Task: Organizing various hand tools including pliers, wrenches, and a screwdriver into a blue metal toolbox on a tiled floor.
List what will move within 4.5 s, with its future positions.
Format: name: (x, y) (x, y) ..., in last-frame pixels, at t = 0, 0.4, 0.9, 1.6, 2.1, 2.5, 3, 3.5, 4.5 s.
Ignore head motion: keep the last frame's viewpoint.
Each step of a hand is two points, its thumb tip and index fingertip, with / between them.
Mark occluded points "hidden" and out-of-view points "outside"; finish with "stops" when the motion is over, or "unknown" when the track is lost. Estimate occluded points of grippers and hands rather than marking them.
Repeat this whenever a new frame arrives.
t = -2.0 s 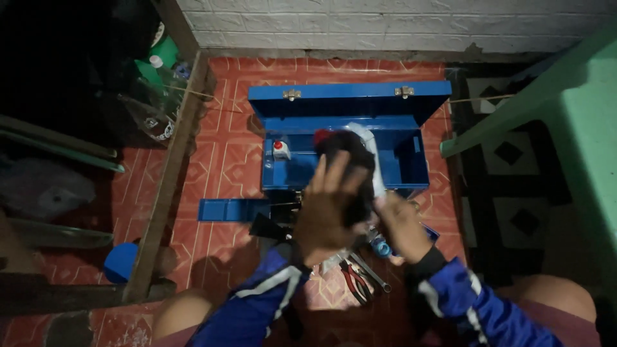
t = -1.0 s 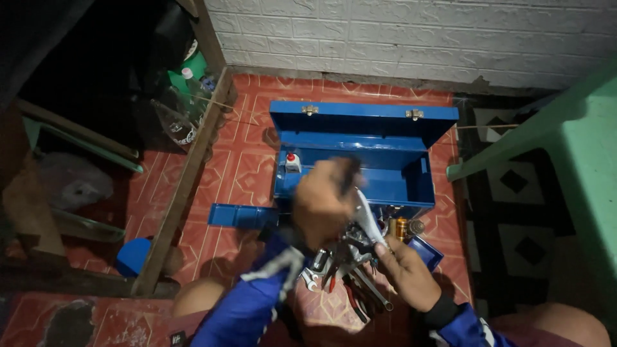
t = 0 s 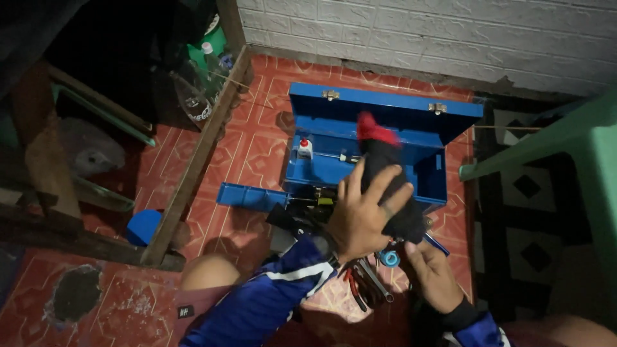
black and red cloth: (388, 173) (380, 185) (356, 186) (387, 220) (383, 221) (373, 224) (377, 231) (366, 253) (403, 231)
silver locking pliers: (390, 231) (387, 229) (390, 213) (408, 216) (402, 221) (410, 218) (407, 203) (430, 193) (422, 191)
left hand: (401, 224)/(409, 184) (393, 186)/(372, 178) (347, 169)/(344, 152) (387, 224)/(394, 220) (384, 209)/(383, 203) (389, 215)/(385, 201) (387, 216)/(379, 202) (388, 245)/(394, 236) (412, 243)/(404, 222)
right hand: (409, 244)/(393, 250) (396, 248)/(396, 266) (406, 243)/(405, 264) (416, 220)/(408, 259) (406, 245)/(398, 273) (384, 243)/(388, 270) (408, 223)/(396, 233) (450, 206)/(430, 211) (425, 204)/(425, 203)

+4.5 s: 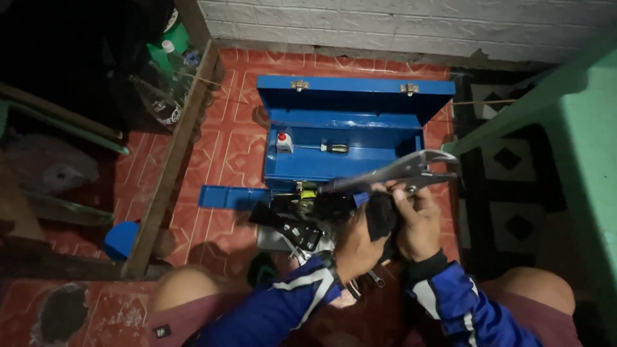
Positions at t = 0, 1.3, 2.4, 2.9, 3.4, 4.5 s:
black and red cloth: (381, 218) (360, 200) (349, 191) (350, 189) (349, 185) (364, 187)
silver locking pliers: (397, 175) (356, 258) (357, 219) (379, 231) (382, 199) (371, 159)
left hand: (390, 229)/(381, 208) (370, 203)/(364, 172) (360, 202)/(362, 195) (357, 191)/(351, 178) (362, 199)/(353, 181) (365, 203)/(357, 185)
right hand: (401, 188)/(402, 187) (353, 250)/(362, 259) (382, 202)/(374, 214) (358, 215)/(351, 212) (374, 219)/(362, 205) (387, 197)/(382, 187)

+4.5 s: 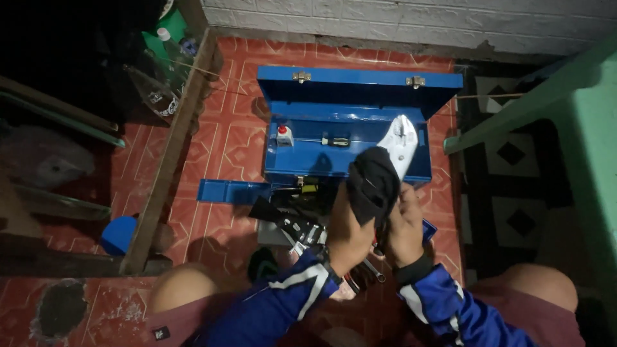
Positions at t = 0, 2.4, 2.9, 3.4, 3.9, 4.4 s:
black and red cloth: (373, 185) hidden (298, 132) (324, 153) (304, 146) (306, 152)
silver locking pliers: hidden (297, 101) (301, 107) (308, 118) (319, 136) (319, 136)
red and black handled pliers: (354, 280) hidden hidden (350, 260) (346, 269) (362, 199)
right hand: (395, 195)/(390, 184) (325, 162)/(329, 165) (366, 174)/(370, 166) (348, 276)/(359, 259) (353, 278)/(355, 264) (383, 224)/(372, 204)

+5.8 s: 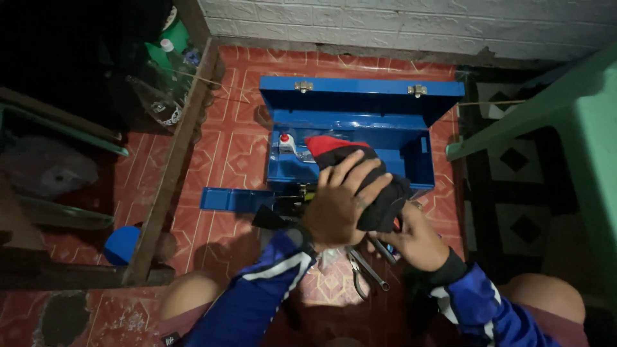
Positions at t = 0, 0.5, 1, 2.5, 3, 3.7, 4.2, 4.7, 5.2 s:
black and red cloth: (366, 178) (380, 188) (362, 188) (378, 199) (383, 200) (361, 206) (349, 207) (352, 242) (350, 259)
red and black handled pliers: (393, 227) (385, 223) (376, 220) (381, 228) (399, 249) (380, 232) (380, 203) (381, 195) (380, 200)
left hand: (384, 217)/(389, 172) (392, 229)/(390, 178) (375, 194)/(365, 177) (381, 212)/(370, 192) (390, 223)/(377, 196) (379, 194)/(367, 203) (340, 173)/(355, 184) (373, 200)/(381, 213) (373, 213)/(377, 218)
right hand: (365, 231)/(364, 213) (372, 232)/(370, 217) (372, 237)/(367, 212) (371, 242)/(371, 227) (376, 241)/(379, 232) (371, 244)/(371, 216) (380, 213)/(382, 213) (378, 204)/(387, 205) (395, 207)/(385, 192)

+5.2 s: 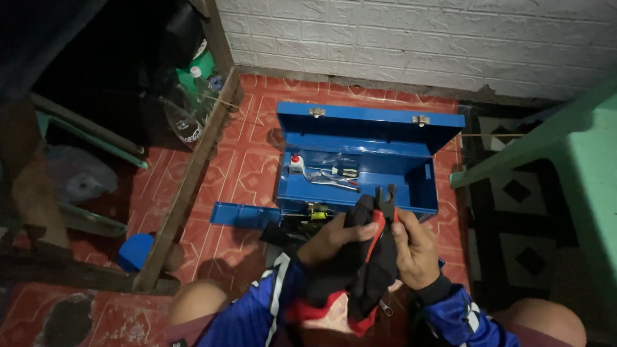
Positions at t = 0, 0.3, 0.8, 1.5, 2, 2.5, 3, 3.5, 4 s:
black and red cloth: (355, 270) (365, 273) (372, 281) (378, 257) (385, 255) (330, 221) (342, 214) (356, 225) (332, 216)
red and black handled pliers: (385, 218) (383, 213) (420, 189) (373, 198) (375, 196) (372, 229) (361, 238) (367, 249) (364, 223)
left hand: (378, 227)/(382, 233) (372, 226)/(383, 237) (375, 231)/(386, 248) (366, 224)/(366, 202) (382, 233)/(362, 211) (323, 182)/(332, 199) (346, 189)/(345, 177) (358, 204)/(354, 197) (332, 189)/(327, 174)
right hand: (398, 224)/(389, 211) (398, 218)/(387, 208) (433, 199)/(421, 202) (384, 230)/(378, 218) (384, 232)/(377, 218) (381, 233)/(367, 244) (361, 246)/(349, 232) (360, 251)/(355, 247) (371, 236)/(362, 233)

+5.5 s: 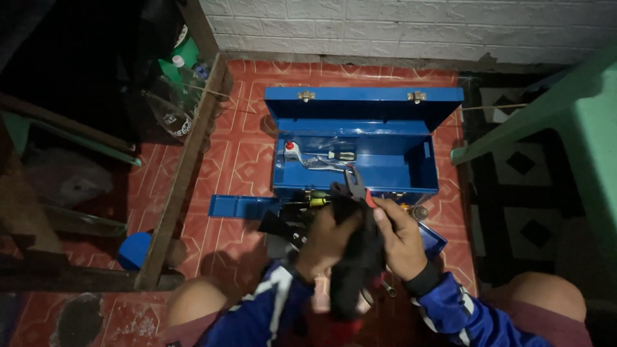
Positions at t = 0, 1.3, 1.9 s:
black and red cloth: (355, 253) (363, 258) (376, 206)
red and black handled pliers: (362, 195) (393, 196) (403, 195)
left hand: (366, 208)/(366, 206) (369, 242)/(360, 229) (365, 224)/(380, 180)
right hand: (378, 209)/(367, 198) (389, 193)/(377, 189) (391, 200)/(384, 204)

